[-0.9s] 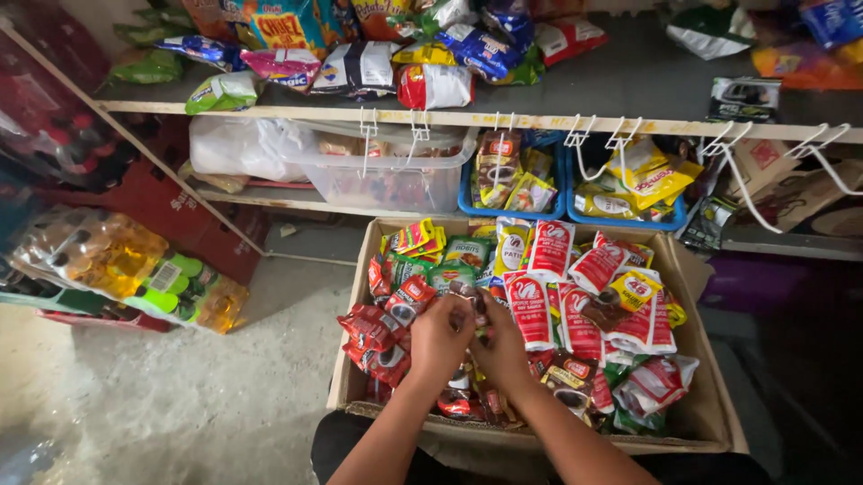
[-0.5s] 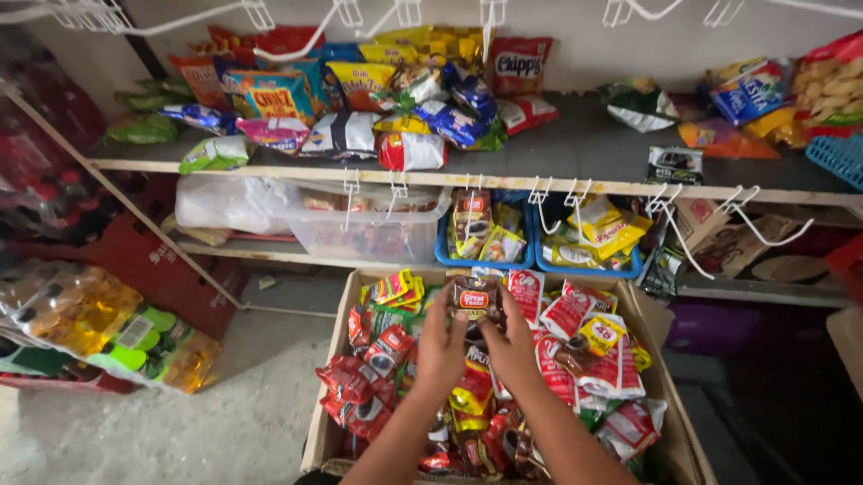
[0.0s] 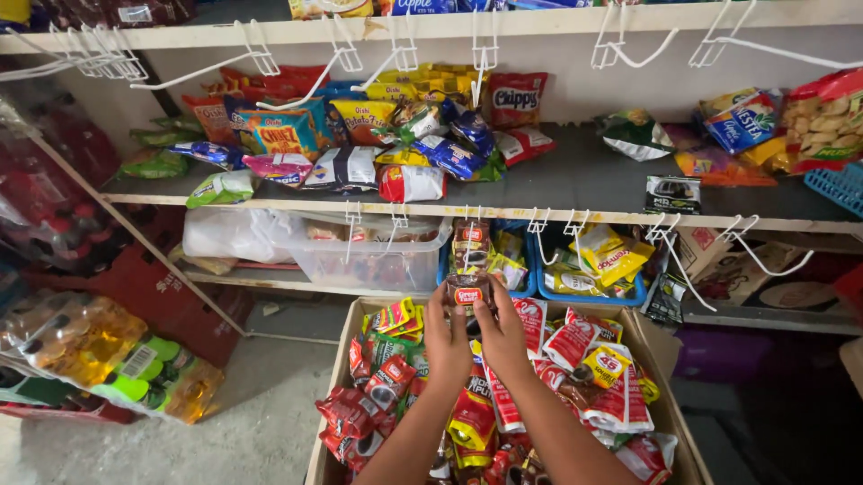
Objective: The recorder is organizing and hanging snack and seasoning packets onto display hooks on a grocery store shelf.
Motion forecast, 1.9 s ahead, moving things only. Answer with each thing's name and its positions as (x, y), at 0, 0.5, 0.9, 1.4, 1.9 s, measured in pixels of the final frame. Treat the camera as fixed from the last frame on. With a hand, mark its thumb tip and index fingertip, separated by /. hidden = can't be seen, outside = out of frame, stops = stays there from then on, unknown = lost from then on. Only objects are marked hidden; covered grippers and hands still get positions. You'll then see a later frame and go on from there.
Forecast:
brown Great Taste coffee sachet: (468, 298) (467, 289) (469, 285) (480, 264) (477, 254)
left hand: (460, 306)/(444, 282) (457, 298)/(445, 277) (461, 293)/(449, 273) (470, 268)/(455, 261) (454, 276)/(447, 255)
right hand: (478, 301)/(484, 274) (474, 291)/(479, 267) (478, 290)/(486, 267) (489, 288)/(498, 262) (488, 290)/(499, 257)

